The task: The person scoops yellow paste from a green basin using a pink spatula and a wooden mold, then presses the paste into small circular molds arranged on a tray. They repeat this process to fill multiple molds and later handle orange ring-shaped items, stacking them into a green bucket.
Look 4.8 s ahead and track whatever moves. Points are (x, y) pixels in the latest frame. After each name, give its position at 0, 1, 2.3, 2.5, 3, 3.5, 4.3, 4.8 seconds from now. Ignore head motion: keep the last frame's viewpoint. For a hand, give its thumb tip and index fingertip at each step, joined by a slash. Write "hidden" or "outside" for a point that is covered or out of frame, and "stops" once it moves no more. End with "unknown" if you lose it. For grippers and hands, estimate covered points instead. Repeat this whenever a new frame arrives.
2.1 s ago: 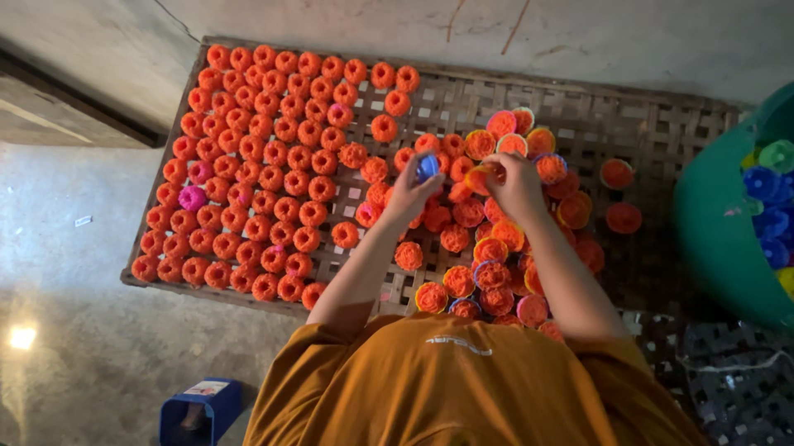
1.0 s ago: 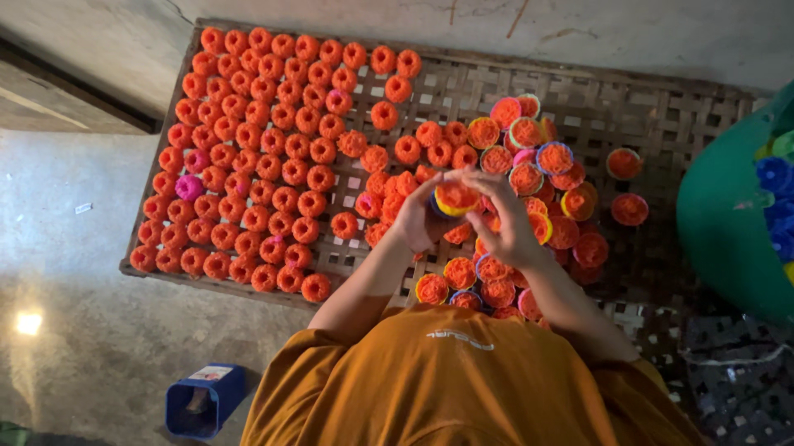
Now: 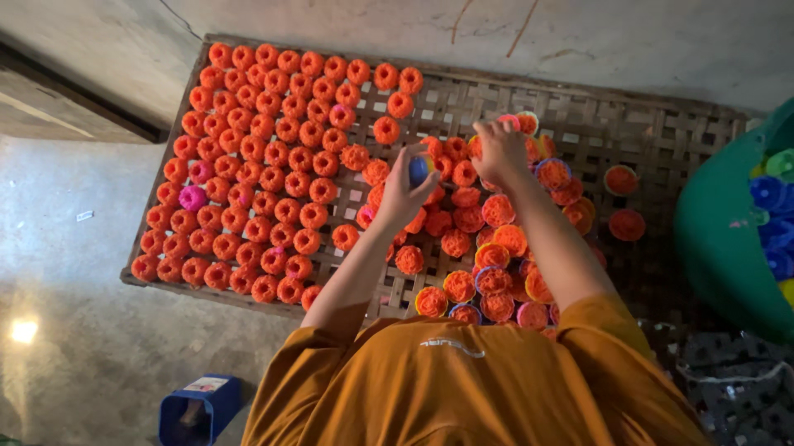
blue plastic mold: (418, 171) (406, 167) (416, 181) (407, 177) (404, 169) (419, 166) (407, 182) (533, 225)
yellow plastic mold: (429, 167) (419, 164) (426, 182) (418, 179) (417, 168) (432, 167) (419, 186) (558, 227)
pale green plastic mold: (526, 123) (526, 123) (440, 180) (430, 179) (429, 165) (442, 168) (427, 187) (568, 224)
pink plastic mold: (507, 123) (507, 126) (482, 178) (487, 174) (485, 173) (485, 164) (439, 187) (583, 237)
left hand: (434, 177)/(424, 156) (431, 166)/(420, 150) (433, 185)/(435, 160) (430, 184)/(426, 158) (432, 179)/(416, 149) (437, 188)/(428, 140) (432, 187)/(422, 164) (515, 276)/(490, 188)
right hand: (475, 158)/(479, 132) (486, 148)/(487, 139) (456, 179)/(460, 174) (461, 177)/(462, 169) (469, 174)/(467, 162) (474, 182)/(486, 136) (480, 183)/(476, 166) (606, 224)/(566, 198)

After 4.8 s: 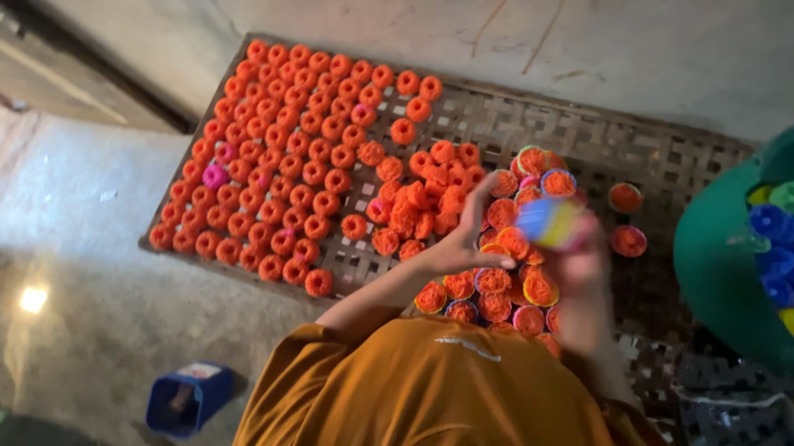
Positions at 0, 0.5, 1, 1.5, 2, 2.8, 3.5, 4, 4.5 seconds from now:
blue plastic mold: (533, 221) (759, 227) hidden hidden hidden hidden hidden hidden hidden
orange ring cracker: (402, 131) (402, 131) (406, 133) (402, 99) stops
orange ring cracker: (371, 154) (371, 154) (371, 154) (371, 154) (371, 154) (371, 154) (371, 154) (384, 115) (386, 117)
orange ring cracker: (421, 162) (421, 162) (421, 162) (421, 162) (421, 162) (421, 162) (421, 162) (413, 127) (412, 132)
left hand: (511, 263)/(494, 178) (394, 206)/(392, 189) (399, 122)/(402, 113) (396, 91)/(396, 78) (395, 73)/(400, 70) (399, 78)/(392, 59) (377, 114)/(385, 96) (381, 124)/(384, 98) (385, 120)/(384, 82)
right hand: (602, 222)/(567, 198) (691, 205)/(717, 199) (408, 91)/(421, 100) (427, 97)/(442, 98) (428, 86)/(435, 90) (435, 88)/(440, 83) (426, 135)/(431, 133) (416, 127)/(425, 119) (418, 128)/(425, 128)

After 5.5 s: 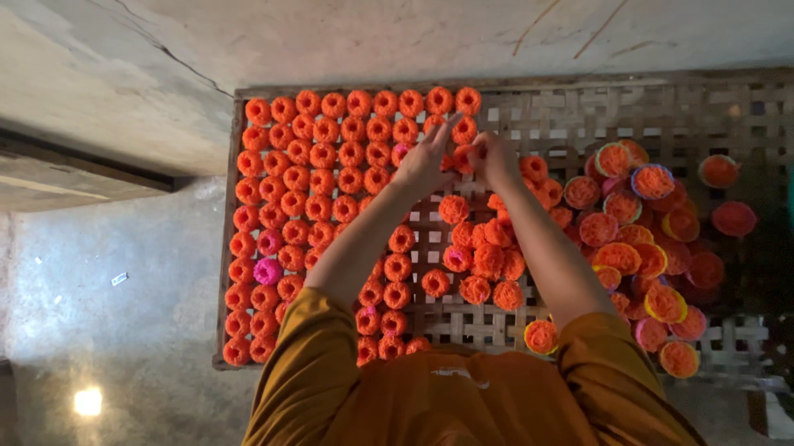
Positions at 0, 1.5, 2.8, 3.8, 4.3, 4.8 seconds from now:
orange ring cracker: hidden (548, 157) (459, 184) stops
orange ring cracker: hidden hidden (449, 206) (471, 209) (452, 213) (456, 211)
orange ring cracker: (435, 282) (435, 282) (435, 282) (429, 243) (431, 237) (434, 235)
left hand: (447, 163)/(443, 121) (493, 175)/(512, 148) (393, 188)/(385, 159) (426, 250)/(414, 237) (421, 236)/(411, 216) (411, 242)/(403, 220)
right hand: (469, 152)/(475, 147) (549, 157)/(555, 145) (451, 205)/(453, 184) (463, 209)/(473, 206) (453, 208)/(462, 202) (458, 260)/(451, 247)

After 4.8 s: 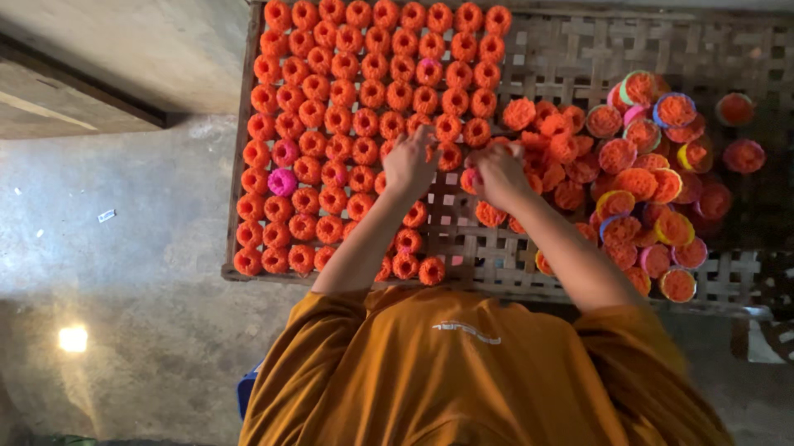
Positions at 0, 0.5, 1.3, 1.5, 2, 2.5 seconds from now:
orange and pink ring cracker: (471, 181) (445, 182) stops
orange ring cracker: (490, 212) (472, 212) (443, 212) stops
orange ring cracker: (517, 224) (488, 231) (439, 243) stops
left hand: (433, 154)/(427, 130) (432, 178)/(426, 158) (436, 248)/(431, 213) (432, 240)/(429, 211) (426, 202)/(425, 191) (413, 154)/(401, 124)
right hand: (476, 177)/(471, 164) (454, 188)/(458, 179) (445, 210)/(456, 204) (447, 191)/(460, 188) (452, 160)/(459, 160) (453, 151)/(455, 144)

